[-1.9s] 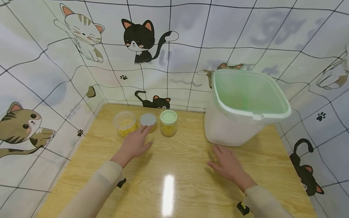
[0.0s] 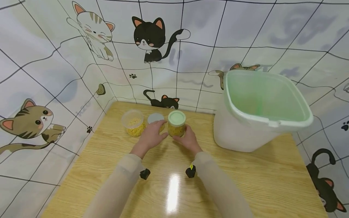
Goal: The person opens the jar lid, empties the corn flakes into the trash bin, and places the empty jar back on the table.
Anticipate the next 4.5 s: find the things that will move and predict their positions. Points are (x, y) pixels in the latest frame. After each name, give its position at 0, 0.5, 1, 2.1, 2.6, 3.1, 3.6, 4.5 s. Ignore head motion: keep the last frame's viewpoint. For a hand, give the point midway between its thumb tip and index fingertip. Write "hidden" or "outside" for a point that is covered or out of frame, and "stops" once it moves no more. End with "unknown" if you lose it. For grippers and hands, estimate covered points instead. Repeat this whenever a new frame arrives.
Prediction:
tall clear jar: (176, 128) (176, 127) (178, 130) (192, 144) (195, 151) (197, 153) stops
light green jar lid: (177, 118) (177, 118) (179, 120) (188, 135) (190, 140) (191, 144) (192, 141) (194, 142)
left hand: (169, 127) (169, 126) (170, 125) (190, 136) (195, 141) (195, 144) (196, 140) (196, 144)
right hand: (180, 130) (179, 126) (178, 130) (188, 145) (191, 149) (192, 152) (194, 150) (195, 152)

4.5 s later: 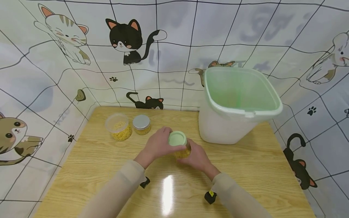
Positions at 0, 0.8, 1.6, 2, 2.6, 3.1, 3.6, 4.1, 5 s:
tall clear jar: (184, 150) (183, 150) (184, 150) (189, 148) (202, 148) (209, 148) (213, 148) (214, 147) (219, 143)
light green jar lid: (177, 139) (175, 142) (174, 136) (169, 129) (170, 141) (183, 148) (194, 154) stops
left hand: (181, 142) (181, 141) (179, 136) (173, 129) (174, 141) (186, 148) (196, 154) (196, 155) (184, 137)
right hand: (181, 149) (181, 151) (184, 151) (190, 153) (204, 152) (210, 152) (213, 153) (214, 152) (220, 148)

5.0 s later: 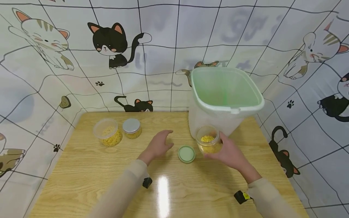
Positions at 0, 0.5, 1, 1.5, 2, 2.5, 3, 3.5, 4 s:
tall clear jar: (208, 140) (215, 125) (236, 99) (256, 80) (259, 78) (257, 79) (256, 79) (254, 82) (247, 81)
left hand: (175, 137) (175, 130) (185, 120) (196, 100) (201, 91) (202, 94) (200, 90) stops
right hand: (209, 145) (215, 132) (235, 107) (256, 83) (263, 79) (263, 80) (262, 80) (260, 83) (255, 83)

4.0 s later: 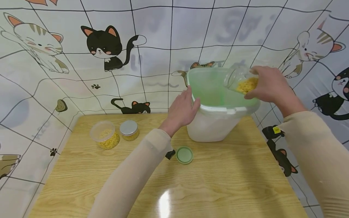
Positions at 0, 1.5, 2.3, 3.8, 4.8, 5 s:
tall clear jar: (243, 81) (233, 83) (231, 83) (228, 84) (248, 80) (249, 80)
right hand: (250, 83) (244, 80) (243, 80) (240, 80) (261, 75) (261, 75)

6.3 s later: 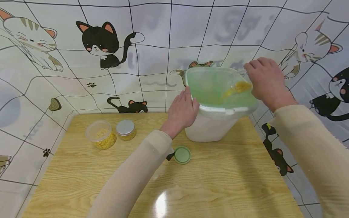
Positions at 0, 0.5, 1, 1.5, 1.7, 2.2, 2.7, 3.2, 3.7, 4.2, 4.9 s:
tall clear jar: (240, 82) (236, 86) (232, 88) (236, 83) (236, 84) (236, 85) (237, 86) (237, 85) (235, 83) (230, 81) (193, 79)
right hand: (254, 75) (250, 76) (245, 76) (249, 73) (249, 75) (251, 77) (251, 81) (249, 82) (244, 83) (237, 82) (200, 84)

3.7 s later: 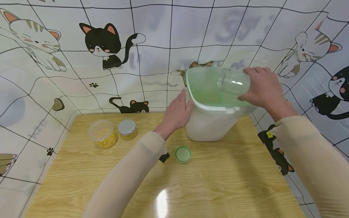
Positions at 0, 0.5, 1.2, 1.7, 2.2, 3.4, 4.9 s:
tall clear jar: (234, 82) (230, 81) (192, 78) (163, 100) (163, 120) (164, 129) (165, 130)
left hand: (189, 93) (176, 114) (162, 133) (153, 135) (148, 140) (139, 147) (126, 138)
right hand: (244, 83) (237, 82) (200, 84) (172, 104) (167, 124) (166, 132) (198, 148)

